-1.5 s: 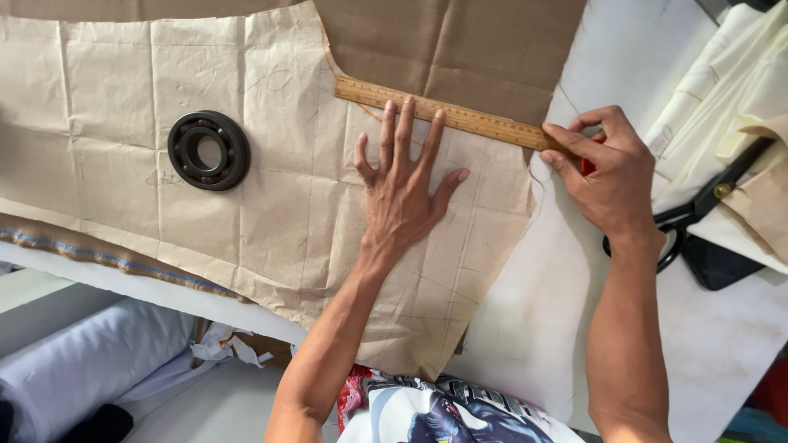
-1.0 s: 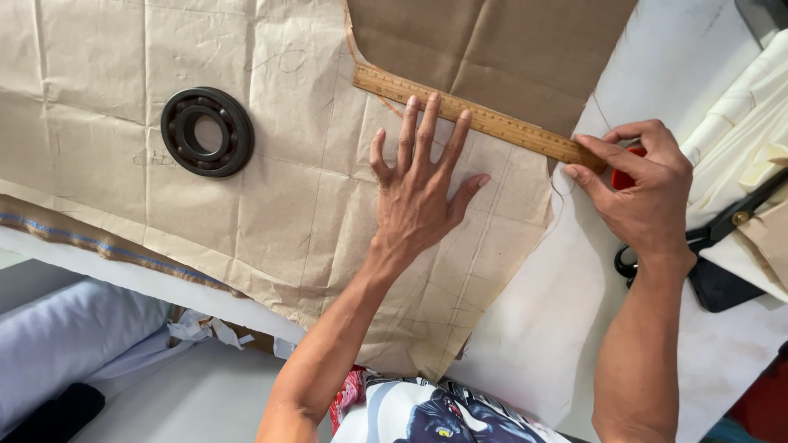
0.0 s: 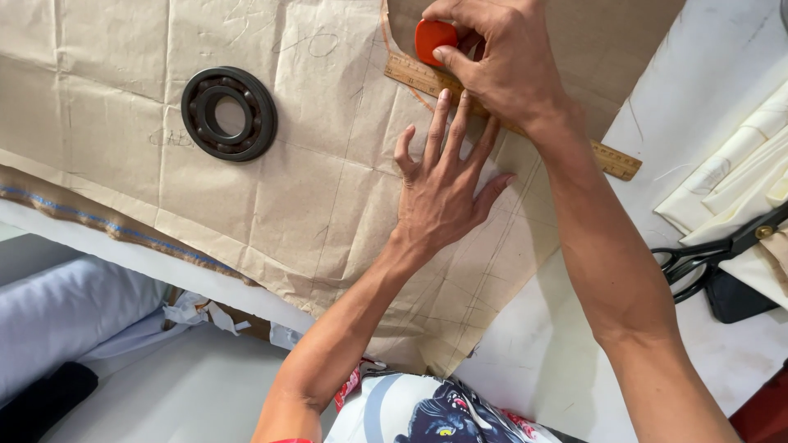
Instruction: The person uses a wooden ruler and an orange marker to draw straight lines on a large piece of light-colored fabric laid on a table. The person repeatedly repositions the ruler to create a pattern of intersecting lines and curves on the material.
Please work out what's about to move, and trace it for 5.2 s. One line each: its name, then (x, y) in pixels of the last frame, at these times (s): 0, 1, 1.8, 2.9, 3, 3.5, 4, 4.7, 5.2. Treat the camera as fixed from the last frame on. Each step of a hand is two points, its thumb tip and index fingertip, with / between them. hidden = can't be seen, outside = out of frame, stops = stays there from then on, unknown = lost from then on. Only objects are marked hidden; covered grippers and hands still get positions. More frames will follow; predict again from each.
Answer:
wooden ruler: (510, 118) (506, 117) (529, 96) (621, 149) (601, 162) (477, 178) (369, 79) (390, 54) (385, 52)
orange tailor's chalk marker: (436, 42) (649, 143) (659, 151) (670, 290) (650, 300) (516, 307) (470, 192) (527, 127) (524, 119)
left hand: (512, 169)/(496, 114) (513, 169)/(496, 110) (461, 254)/(448, 211) (62, 199)/(76, 192) (28, 185)/(45, 177) outside (369, 118)/(336, 46) (403, 61)/(367, 27) (397, 64)/(374, 32)
right hand: (444, 52)/(425, 21) (672, 137)/(641, 148) (604, 147)/(632, 137) (643, 256)/(654, 239) (618, 269)/(634, 252) (492, 275)/(507, 266) (434, 166)/(445, 153) (483, 117)/(483, 106) (495, 112)/(488, 82)

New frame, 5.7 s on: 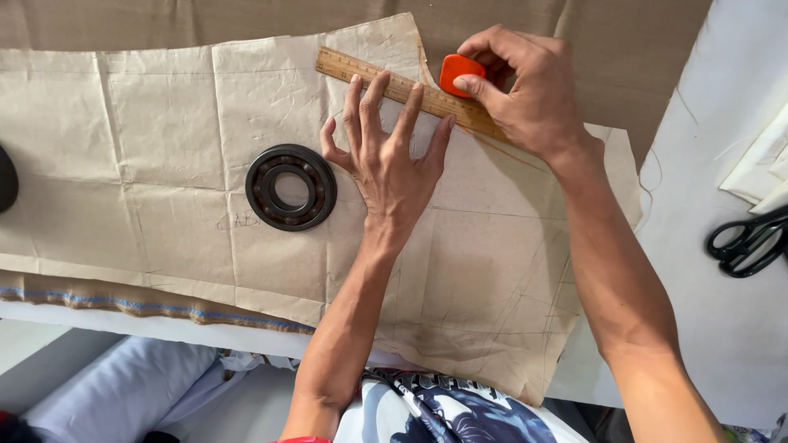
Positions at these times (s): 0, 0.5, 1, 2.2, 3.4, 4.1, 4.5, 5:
wooden ruler: (433, 101) (439, 104) (436, 97) (438, 106) (436, 115) (432, 116) (432, 119) (432, 129)
orange tailor's chalk marker: (462, 75) (489, 89) (499, 89) (453, 53) (442, 30) (434, 21) (432, 27) (556, 102)
left hand: (452, 112)/(423, 89) (448, 109)/(422, 87) (449, 107)/(419, 72) (441, 116)/(426, 74) (432, 121)/(416, 43) (434, 120)/(420, 44) (432, 121)/(420, 45) (432, 123)/(418, 56)
right hand: (456, 79)/(462, 61) (478, 88)/(473, 73) (495, 85)/(500, 68) (451, 52)/(455, 29) (441, 22)/(463, 45) outside/(456, 40) (426, 5)/(448, 35) (562, 90)/(547, 70)

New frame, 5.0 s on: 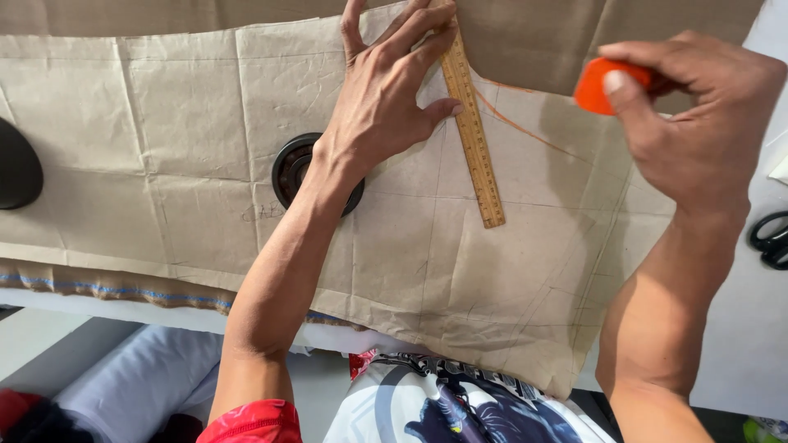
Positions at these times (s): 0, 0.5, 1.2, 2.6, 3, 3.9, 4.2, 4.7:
wooden ruler: (468, 116) (474, 97) (520, 122) (406, 39) (348, 25) (344, 64) (345, 65) (350, 70)
orange tailor's chalk marker: (609, 86) (599, 158) (666, 176) (606, 19) outside (549, 33) stops
left hand: (468, 110)/(456, 37) (488, 123)/(470, 56) (538, 166)/(505, 89) (432, 189)/(406, 143) (434, 97)/(368, 21) (425, 130)/(364, 60) (424, 129)/(365, 58) (426, 132)/(369, 63)
right hand: (617, 73)/(601, 51) (579, 133)/(566, 146) (618, 161)/(637, 132) (539, 25)/(542, 16) outside (490, 28)/(495, 11) (493, 27)/(494, 11) (492, 22)/(495, 8)

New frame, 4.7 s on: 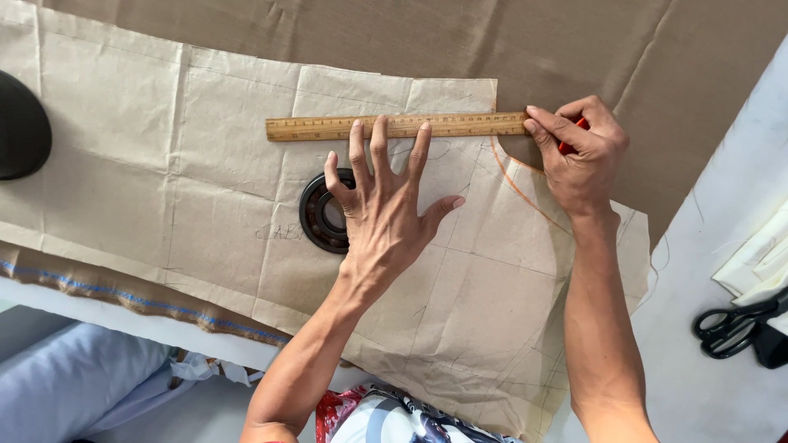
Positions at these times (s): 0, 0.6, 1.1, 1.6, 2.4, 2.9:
orange tailor's chalk marker: (574, 137) (574, 133) (585, 98) (508, 83) (481, 76) (491, 78)
left hand: (463, 194)/(426, 126) (505, 197)/(473, 127) (503, 197)/(473, 127) (509, 189)/(478, 113) (504, 188)/(469, 117) (498, 172)/(456, 118)
right hand: (527, 115)/(532, 106) (528, 113)/(530, 105) (554, 89)/(548, 65) (521, 78)/(493, 94) (463, 74)/(466, 61) (487, 74)/(457, 83)

